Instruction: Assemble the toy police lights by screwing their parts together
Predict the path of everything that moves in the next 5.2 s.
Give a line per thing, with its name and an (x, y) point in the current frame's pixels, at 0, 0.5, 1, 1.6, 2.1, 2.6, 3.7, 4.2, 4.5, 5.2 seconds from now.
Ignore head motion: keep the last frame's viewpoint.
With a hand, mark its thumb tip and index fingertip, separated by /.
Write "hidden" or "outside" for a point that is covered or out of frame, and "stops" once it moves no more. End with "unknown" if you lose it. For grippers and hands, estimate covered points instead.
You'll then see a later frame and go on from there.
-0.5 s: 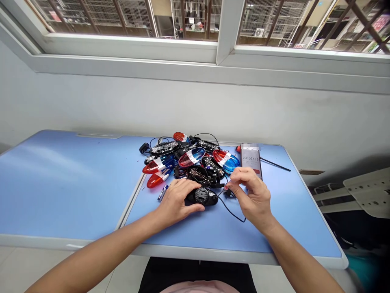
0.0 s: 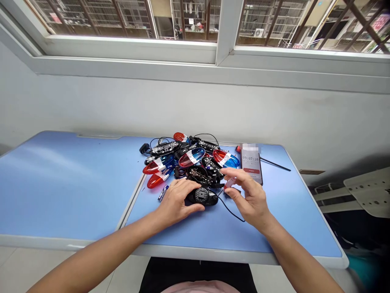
right hand: (228, 185)/(225, 172) (229, 182)/(224, 177) (231, 182)/(227, 178) (228, 184)/(225, 180) (229, 182)/(227, 179) (233, 181)/(227, 173) (232, 180)/(226, 171) (229, 182)/(224, 173) (231, 180)/(230, 167) (230, 179)/(227, 169)

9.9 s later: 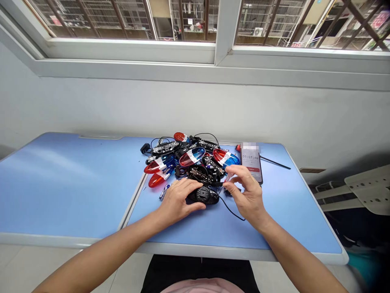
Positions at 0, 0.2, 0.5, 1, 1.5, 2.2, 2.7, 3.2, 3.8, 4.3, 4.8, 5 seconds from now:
small screwdriver with clear and red handle: (227, 182) (226, 182) (226, 182) (226, 181) (227, 181) (230, 181) (226, 182) (204, 179) (190, 182) (183, 181) (179, 184) (180, 183)
left hand: (206, 204)/(203, 186) (205, 204)/(203, 186) (205, 204)/(203, 186) (205, 204)/(203, 186) (206, 204)/(203, 186) (204, 203)/(202, 185) (204, 211)/(205, 185) (199, 212)/(205, 185) (203, 208)/(201, 189) stops
right hand: (226, 180)/(225, 170) (230, 178)/(227, 167) (228, 179)/(226, 168) (230, 178)/(227, 165) (228, 178)/(226, 166) (235, 174)/(234, 161) (231, 176)/(231, 164) (212, 176)/(210, 163) (198, 179)/(188, 170) (191, 179)/(177, 172) (189, 181)/(170, 178) (189, 179)/(171, 173)

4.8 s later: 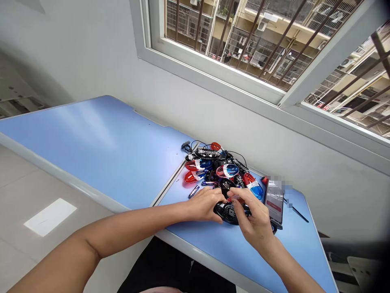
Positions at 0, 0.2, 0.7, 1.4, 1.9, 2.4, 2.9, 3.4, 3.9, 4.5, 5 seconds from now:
right hand: (236, 199)/(229, 191) (236, 197)/(230, 187) (239, 197)/(228, 188) (239, 195)/(230, 178) (235, 191)/(229, 192) (232, 190)/(227, 188) (235, 190)/(231, 182) (235, 190)/(229, 182) (235, 188)/(229, 174) (235, 188)/(227, 177) (236, 191)/(239, 183)

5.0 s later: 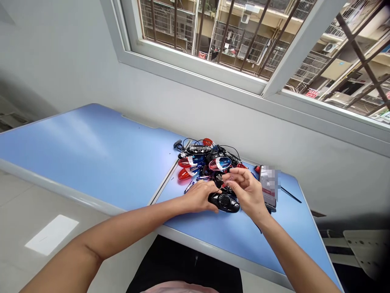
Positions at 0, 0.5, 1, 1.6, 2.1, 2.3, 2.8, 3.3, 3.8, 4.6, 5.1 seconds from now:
right hand: (227, 180)/(230, 172) (224, 178)/(219, 177) (226, 177)/(220, 174) (228, 176)/(225, 171) (227, 178)/(219, 169) (227, 177)/(220, 170) (228, 178)/(221, 167) (228, 181)/(221, 163) (226, 177)/(221, 176) (224, 178)/(215, 172) (225, 177)/(226, 169)

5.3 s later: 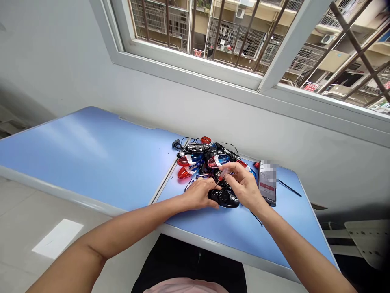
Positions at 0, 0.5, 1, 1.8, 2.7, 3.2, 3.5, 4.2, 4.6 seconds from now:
small screwdriver with clear and red handle: (221, 178) (222, 178) (225, 176) (247, 179) (254, 193) (248, 203) (245, 204) (257, 189) (255, 192)
left hand: (219, 208)/(220, 190) (219, 209)/(221, 190) (220, 208)/(221, 190) (221, 210)/(222, 190) (220, 198)/(221, 184) (218, 204)/(221, 187) (216, 205)/(220, 190) stops
right hand: (223, 174)/(221, 170) (225, 174)/(221, 169) (227, 172)/(224, 163) (253, 174)/(251, 165) (253, 194)/(248, 192) (232, 202)/(230, 190) (234, 204)/(232, 187) (266, 184)/(263, 179) (259, 190)/(259, 176)

